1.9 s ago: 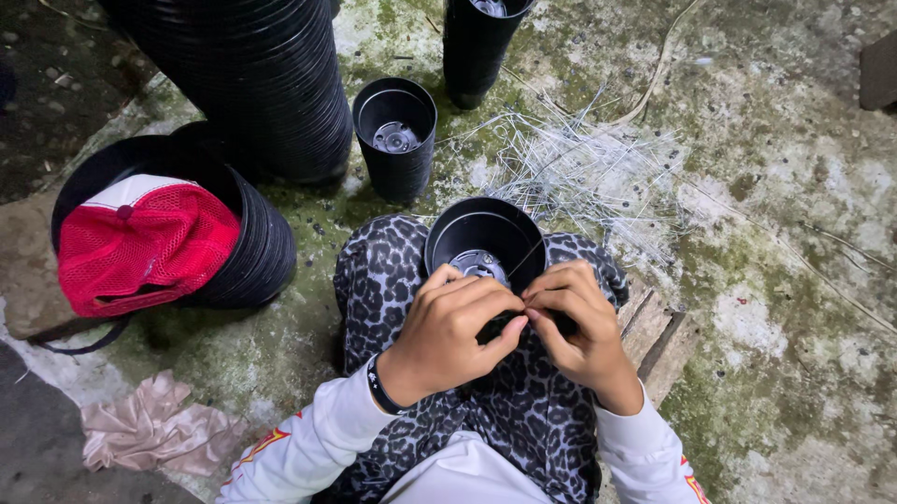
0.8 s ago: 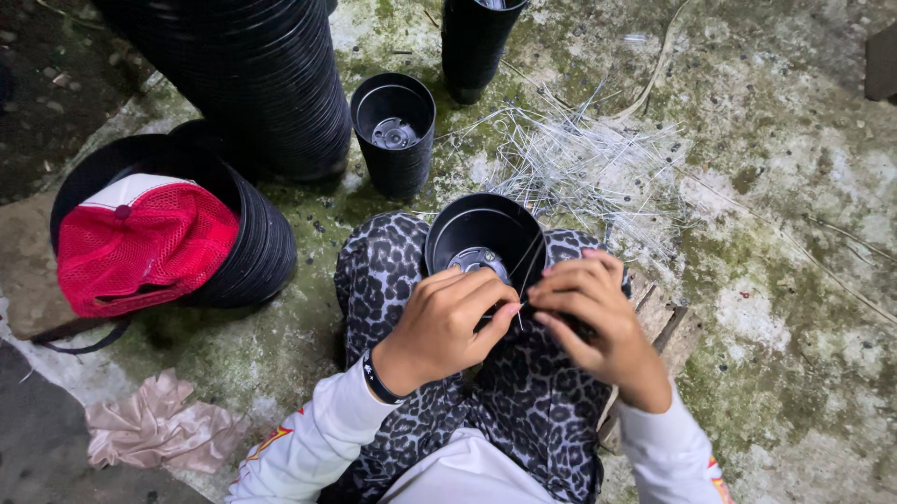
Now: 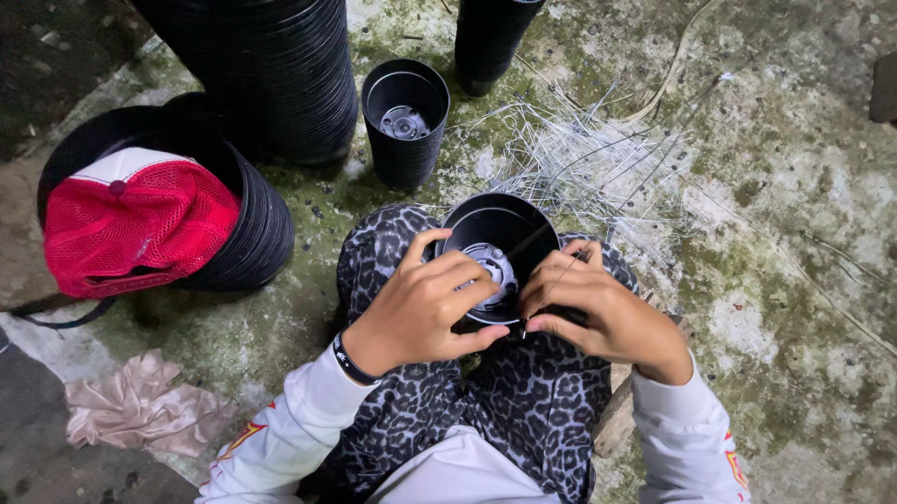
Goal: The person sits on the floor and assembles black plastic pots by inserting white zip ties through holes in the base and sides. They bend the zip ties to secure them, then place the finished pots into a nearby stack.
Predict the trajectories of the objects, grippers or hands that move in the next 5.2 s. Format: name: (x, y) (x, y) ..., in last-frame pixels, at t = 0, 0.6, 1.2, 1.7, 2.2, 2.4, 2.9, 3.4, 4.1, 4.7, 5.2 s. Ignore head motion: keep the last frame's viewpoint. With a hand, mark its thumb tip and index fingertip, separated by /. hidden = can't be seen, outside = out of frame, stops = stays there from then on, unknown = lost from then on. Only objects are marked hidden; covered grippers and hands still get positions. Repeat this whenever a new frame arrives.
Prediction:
small black plastic pot: (496, 258) (496, 251) (511, 189) (513, 179) (516, 239) (508, 248) (503, 241) (497, 239) (597, 7) outside outside
thin wire pot hanger: (540, 273) (538, 270) (561, 195) (555, 167) (538, 222) (528, 224) (533, 179) (535, 136) outside outside outside
left hand: (502, 332)/(490, 298) (510, 321)/(483, 315) (553, 262)/(534, 269) (562, 262)/(560, 255) (489, 219)/(494, 177) (480, 229)/(486, 185) (599, 42)/outside outside/(605, 4) (521, 198)/(514, 169) (493, 235)/(490, 204) (480, 207)/(476, 179)
right hand: (528, 335)/(532, 322) (537, 301)/(547, 299) (578, 238)/(573, 193) (569, 202)/(564, 160) (567, 222)/(529, 173) (564, 232)/(528, 184) (500, 305)/(518, 265) (476, 304)/(477, 291) (587, 65)/(580, 51) outside (524, 39)/(533, 9)

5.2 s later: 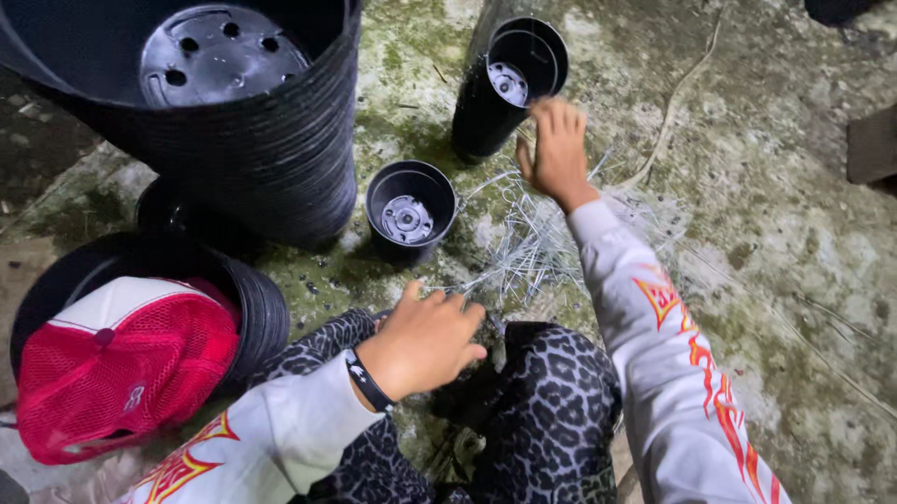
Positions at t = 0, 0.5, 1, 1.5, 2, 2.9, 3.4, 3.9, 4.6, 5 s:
small bunch of thin white ties: hidden (652, 386) (622, 422) (658, 397) (675, 406) (602, 256) (559, 242) (561, 237) (567, 230) (590, 231)
left hand: (479, 354)/(473, 316) (487, 389)/(494, 335) (511, 380)/(512, 328) (510, 376)/(513, 327) (520, 373)/(524, 327) (602, 229)/(602, 231) (569, 237)/(579, 231) (557, 243)/(567, 219) (562, 251)/(560, 233) (567, 254)/(565, 241)
right hand: (520, 145)/(530, 118) (622, 403)/(640, 387) (611, 444)/(621, 446) (659, 381)/(659, 387) (697, 385)/(688, 388) (632, 261)/(613, 260) (549, 280)/(560, 270) (552, 261)/(545, 248) (573, 240)/(566, 237) (588, 248)/(591, 222)

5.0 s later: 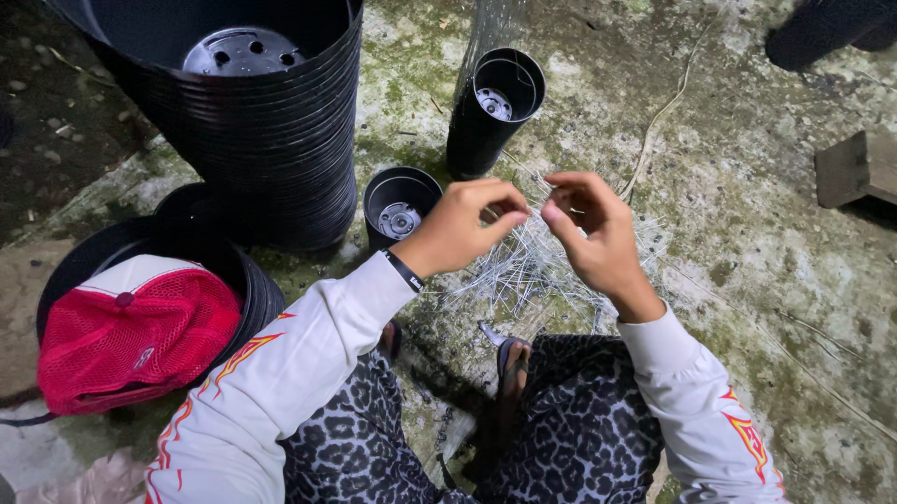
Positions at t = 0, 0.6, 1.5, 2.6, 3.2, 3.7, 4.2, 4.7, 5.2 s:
small bunch of thin white ties: (544, 200) (613, 201) (620, 202) (601, 207) (592, 210) (595, 212) (598, 212) (594, 212) (590, 213)
left hand: (524, 218)/(523, 209) (505, 238)/(504, 212) (503, 238)/(531, 221) (524, 253)/(521, 248) (523, 264)/(514, 256) (515, 266)/(508, 257) (518, 274)/(521, 262) (523, 293)/(528, 279) (529, 290)/(538, 263)
right hand: (541, 212)/(543, 191) (629, 182)/(620, 190) (645, 181)/(632, 196) (610, 189)/(606, 203) (604, 193)/(601, 203) (606, 198)/(601, 217) (616, 192)/(606, 214) (606, 199)/(600, 219) (601, 192)/(592, 215)

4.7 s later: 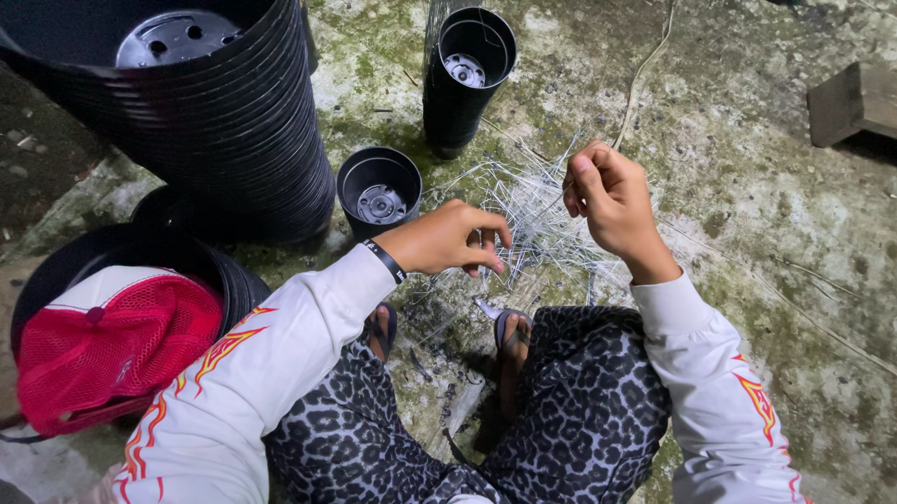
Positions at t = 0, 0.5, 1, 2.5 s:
small bunch of thin white ties: (568, 174) (565, 175) (562, 173) (496, 203)
left hand: (501, 264)/(505, 249) (507, 261)/(515, 233) (511, 243)/(507, 237) (508, 185)/(505, 182)
right hand: (579, 159)/(575, 180) (574, 152)/(567, 177) (571, 155)/(565, 177) (493, 228)/(500, 231)

